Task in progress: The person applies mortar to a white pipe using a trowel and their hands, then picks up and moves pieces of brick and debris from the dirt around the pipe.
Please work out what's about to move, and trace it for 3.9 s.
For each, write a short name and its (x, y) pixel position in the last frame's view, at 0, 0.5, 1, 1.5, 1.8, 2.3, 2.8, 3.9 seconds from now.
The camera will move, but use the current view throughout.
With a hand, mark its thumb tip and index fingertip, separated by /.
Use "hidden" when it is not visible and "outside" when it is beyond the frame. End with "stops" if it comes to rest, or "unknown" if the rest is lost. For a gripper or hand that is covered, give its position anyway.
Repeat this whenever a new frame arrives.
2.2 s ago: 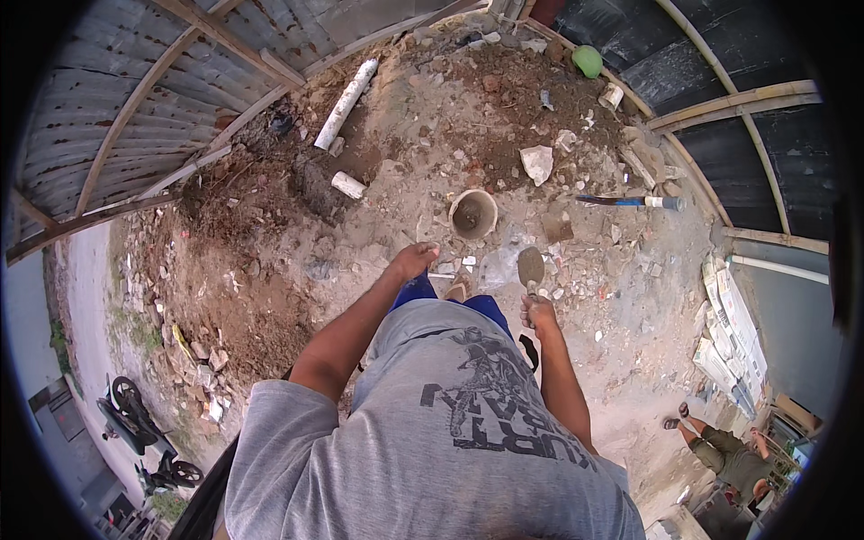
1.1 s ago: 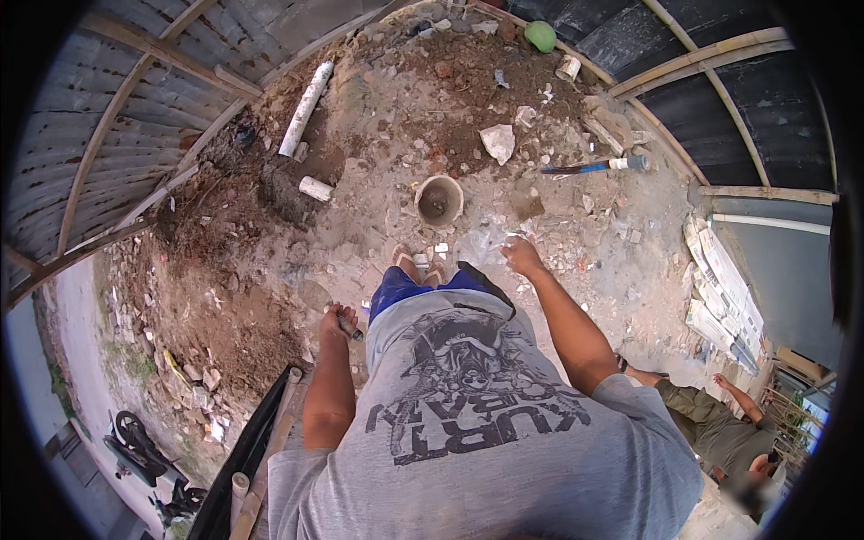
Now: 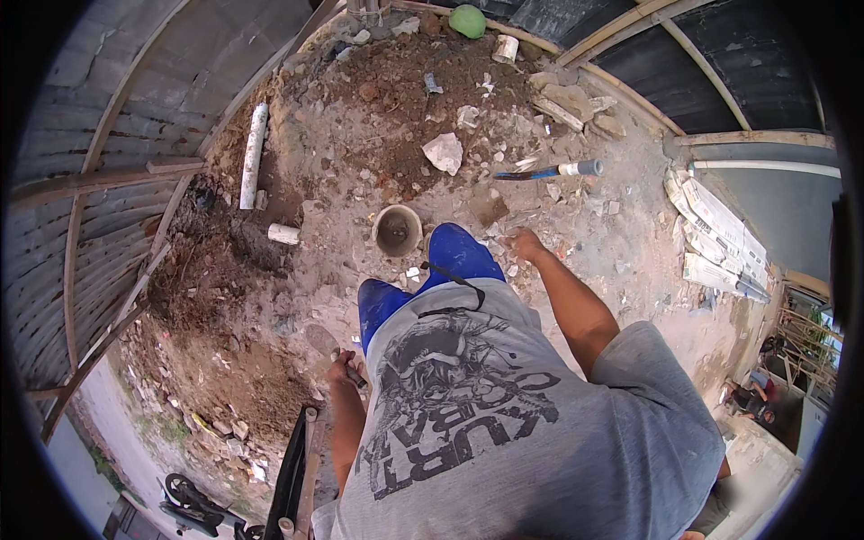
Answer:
metal trowel with rounded blade: (333, 352) (333, 350) (307, 329) (315, 326) (317, 313) (410, 299) (478, 298) (399, 383)
short whitish wooden plank: (558, 113) (558, 113) (558, 113) (558, 113) (558, 113) (558, 113) (546, 105) (583, 261)
left hand: (342, 352)/(348, 352) (341, 354)/(344, 354) (306, 323)/(315, 322) (326, 332)/(325, 333) (327, 314)/(325, 314) (424, 304)/(421, 305) (492, 302)/(488, 308) (415, 381)/(417, 387)
right hand: (502, 243)/(504, 238) (485, 225)/(488, 220) (487, 285)/(486, 279) (510, 334)/(512, 333) (547, 322)/(543, 323) (579, 178)/(582, 175) (561, 123)/(560, 116) (602, 279)/(598, 268)

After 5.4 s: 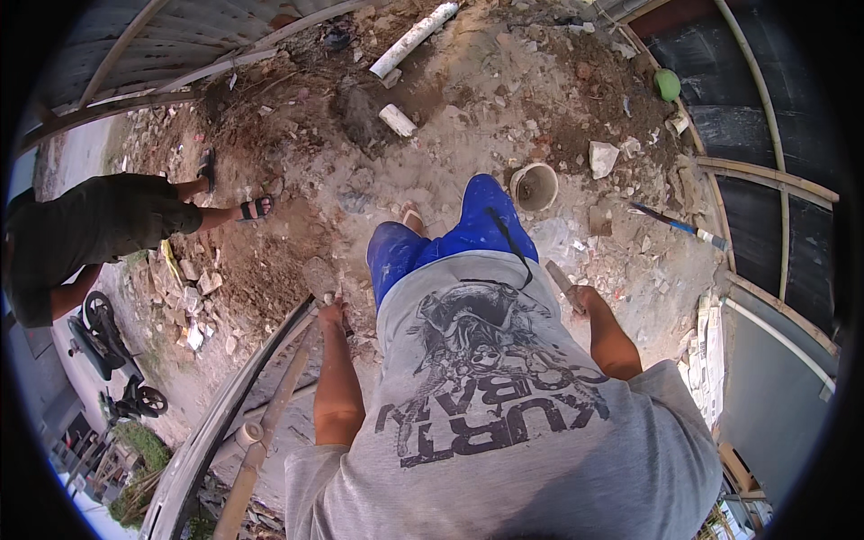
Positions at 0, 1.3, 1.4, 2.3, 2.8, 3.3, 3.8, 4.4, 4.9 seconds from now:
metal trowel with rounded blade: (328, 294) (338, 134) (344, 130) (389, 51) (392, 44) (391, 38) (395, 36) (403, 30) (407, 27)
short whitish wooden plank: (562, 281) (509, 110) (513, 105) (441, 41) (426, 61) (427, 57) stops
left hand: (341, 293)/(343, 302) (348, 137)/(347, 144) (348, 133)/(347, 140) (386, 52)/(387, 58) (391, 45)/(394, 50) (389, 37)/(392, 41) (392, 36)/(395, 39) (400, 31)/(403, 34) (405, 28)/(408, 30)
right hand: (567, 293)/(570, 297) (519, 137)/(526, 144) (518, 130)/(528, 137) (441, 62)/(448, 61) (432, 78)/(434, 73) (431, 68)/(431, 65) (424, 76)/(429, 67) (427, 79)/(437, 75) (427, 74)/(434, 77)

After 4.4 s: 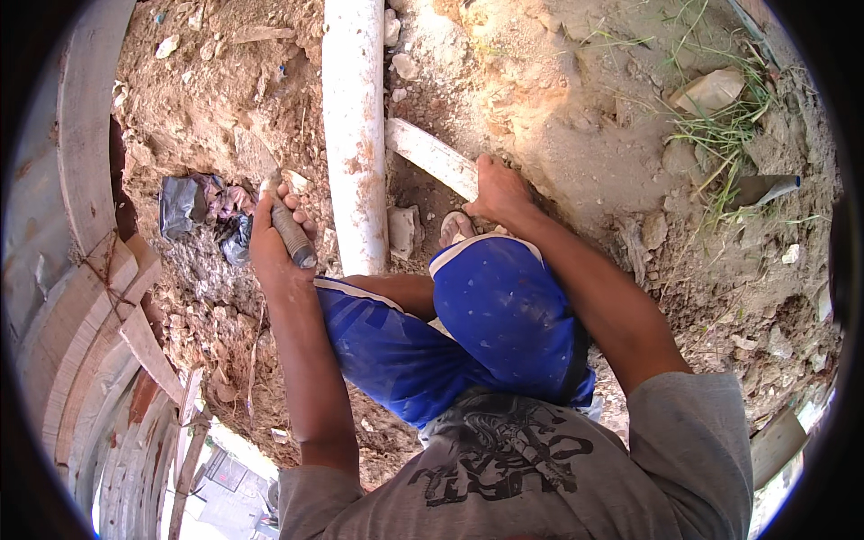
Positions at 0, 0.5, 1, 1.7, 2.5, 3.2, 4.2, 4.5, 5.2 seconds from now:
metal trowel with rounded blade: (270, 184) (260, 177) (250, 188) (250, 185) (376, 86) (454, 143) (447, 133) (431, 110) (412, 102)
short whitish wooden plank: (437, 159) (434, 152) (409, 159) (388, 135) (429, 126) (429, 126) (429, 126) (429, 126) hidden
left hand: (268, 197)/(284, 192) (256, 187)/(273, 179) (244, 200)/(262, 190) (242, 201)/(261, 193) (317, 161)/(321, 148) (383, 234)/(328, 200) stops
right hand: (472, 209)/(486, 171) (461, 190)/(481, 175) (413, 185)/(432, 178) (394, 173)/(396, 180) (353, 125)/(359, 136) (463, 179)/(469, 178) (451, 159)/(458, 164) (461, 141)/(454, 127) (443, 112)/(446, 113)

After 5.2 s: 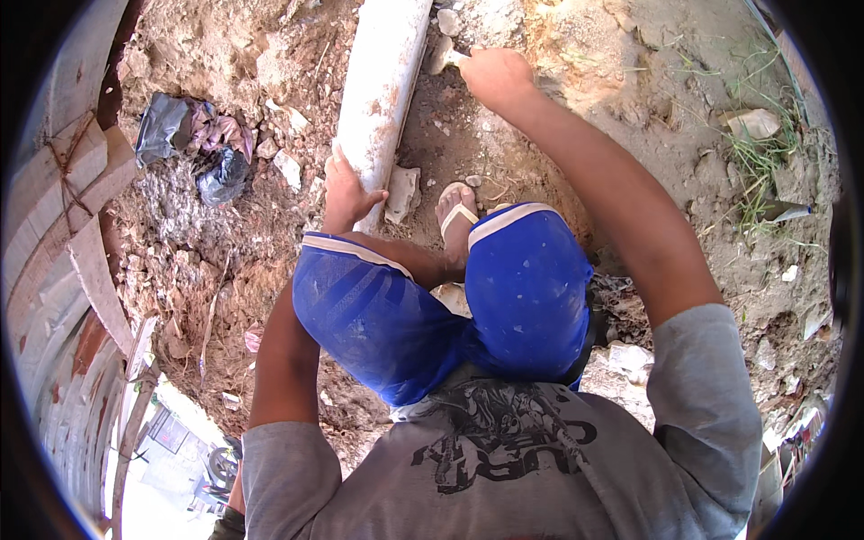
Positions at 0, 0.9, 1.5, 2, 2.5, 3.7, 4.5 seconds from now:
metal trowel with rounded blade: (451, 57) (449, 91) (456, 60) (481, 25) (472, 37) (437, 85) (301, 58)
left hand: (383, 195)/(333, 147) (380, 197)/(330, 148) (381, 196)/(330, 147) (380, 196)/(329, 148) (380, 195)/(332, 145) (380, 198)/(330, 151) (392, 195)/(350, 175)
right hand: (481, 74)/(482, 77) (482, 106)/(482, 109) (486, 76)/(486, 81) (517, 39)/(512, 42) (502, 50)/(498, 52) (469, 93)/(467, 96) (310, 30)/(315, 33)

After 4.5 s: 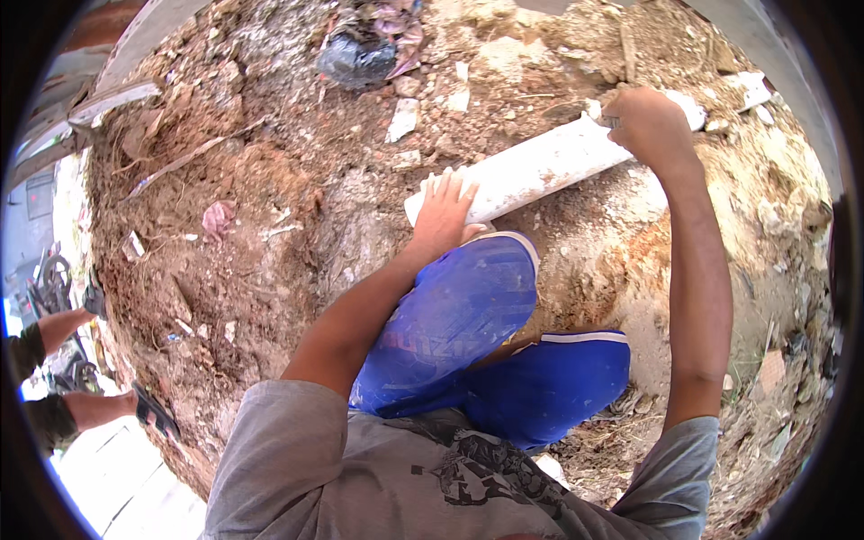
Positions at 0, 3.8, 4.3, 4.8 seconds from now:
metal trowel with rounded blade: (595, 112) (549, 77) (533, 107) (518, 107)
right hand: (627, 118)/(622, 120) (556, 74)/(579, 79) (551, 102)/(558, 109) (530, 105)/(545, 109)

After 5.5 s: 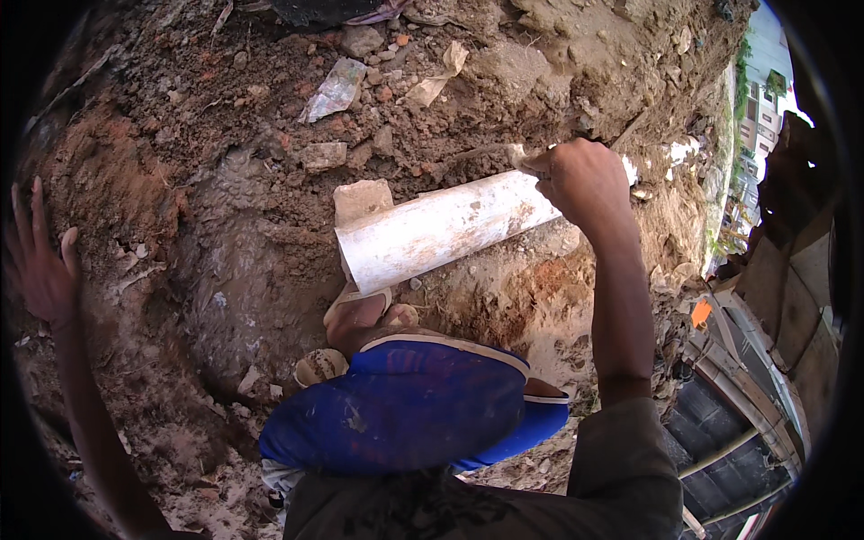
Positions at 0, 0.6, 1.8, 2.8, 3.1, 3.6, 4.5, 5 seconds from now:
metal trowel with rounded blade: (513, 157) (620, 144) (533, 102) (472, 171) (499, 169) (485, 171) (405, 102) (465, 71)
right hand: (530, 169)/(541, 171) (639, 172)/(634, 160) (559, 136)/(548, 126) (500, 193)/(497, 189) (521, 204)/(518, 205) (515, 198)/(510, 197) (452, 142)/(438, 121) (482, 137)/(474, 104)

